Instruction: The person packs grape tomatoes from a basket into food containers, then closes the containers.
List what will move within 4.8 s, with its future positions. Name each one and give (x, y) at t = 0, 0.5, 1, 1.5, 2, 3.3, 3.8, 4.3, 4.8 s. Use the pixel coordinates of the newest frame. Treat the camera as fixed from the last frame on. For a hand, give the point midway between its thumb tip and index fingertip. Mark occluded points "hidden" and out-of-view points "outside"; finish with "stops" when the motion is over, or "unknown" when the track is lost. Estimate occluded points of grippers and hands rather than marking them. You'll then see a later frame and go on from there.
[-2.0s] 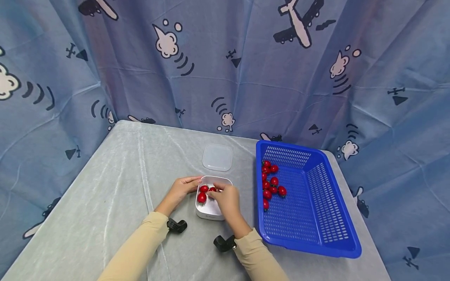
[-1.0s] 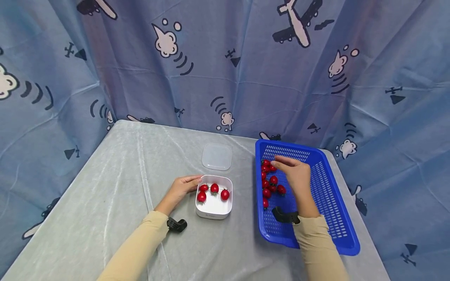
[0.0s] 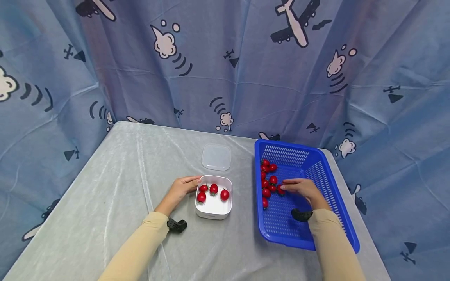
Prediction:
red grape tomato: (281, 190) (282, 180) (265, 166) (232, 170) (210, 179) (211, 196) stops
right hand: (289, 183) (289, 177) (274, 163) (240, 168) (218, 176) (231, 165) (268, 157) (283, 160) (286, 169)

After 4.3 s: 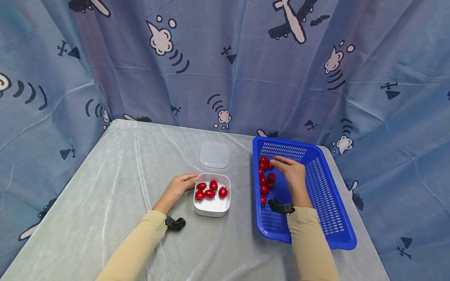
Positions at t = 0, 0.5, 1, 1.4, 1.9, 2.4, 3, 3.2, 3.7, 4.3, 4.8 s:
red grape tomato: (271, 177) (271, 177) (271, 177) (272, 165) (256, 158) (233, 164) (213, 171) (209, 175) (207, 182) stops
right hand: (281, 158) (284, 167) (279, 175) (281, 163) (266, 155) (241, 162) (220, 170) (216, 174) (214, 181) (236, 154) (274, 148)

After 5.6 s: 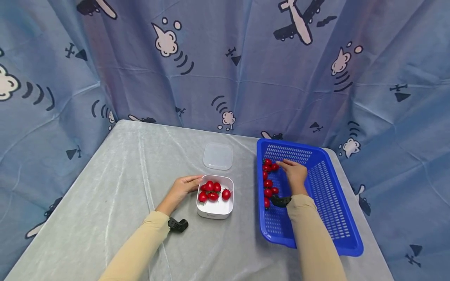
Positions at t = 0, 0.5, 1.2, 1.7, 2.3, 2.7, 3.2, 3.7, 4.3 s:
red grape tomato: (275, 167) (275, 167) (275, 166) (273, 151) (250, 158) (230, 169) (213, 188) (207, 194) (209, 207)
right hand: (288, 161) (285, 164) (285, 162) (283, 150) (260, 157) (239, 168) (222, 187) (214, 194) (237, 168)

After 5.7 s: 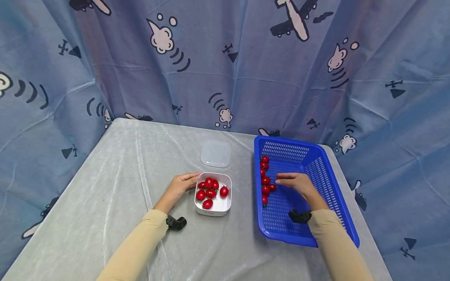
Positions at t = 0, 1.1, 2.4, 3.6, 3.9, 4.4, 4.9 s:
red grape tomato: (272, 187) (272, 184) (239, 158) (208, 188) (209, 193) (208, 198) (208, 198)
right hand: (283, 177) (280, 181) (249, 157) (216, 189) (215, 191) (250, 157) (279, 151)

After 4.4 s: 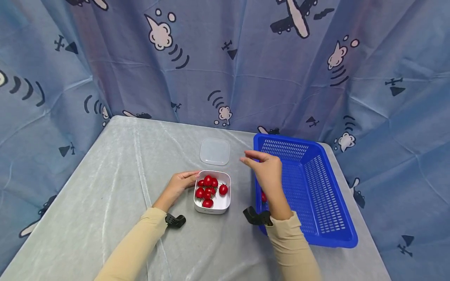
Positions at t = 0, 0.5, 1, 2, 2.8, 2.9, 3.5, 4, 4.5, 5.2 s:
red grape tomato: (265, 158) (265, 158) (265, 158) (264, 157) (264, 158) (264, 157) (271, 146) (253, 150) (216, 169) (222, 201)
right hand: (250, 155) (279, 149) (278, 152) (274, 157) (272, 158) (273, 158) (280, 145) (262, 149) (231, 167) (242, 168)

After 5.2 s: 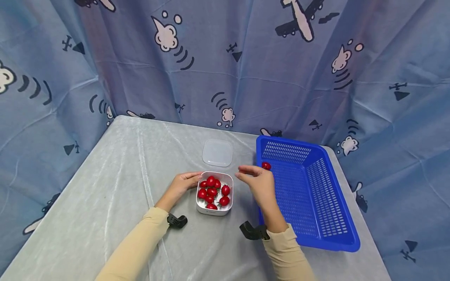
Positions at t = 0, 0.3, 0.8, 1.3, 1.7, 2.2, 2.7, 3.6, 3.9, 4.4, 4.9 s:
red grape tomato: (266, 165) (266, 165) (266, 165) (266, 165) (266, 165) (268, 155) (254, 156) (214, 181) (211, 187) (208, 189) (208, 192)
right hand: (245, 170) (272, 159) (281, 156) (277, 161) (273, 163) (277, 153) (263, 153) (223, 179) (218, 185) (215, 187) (254, 159)

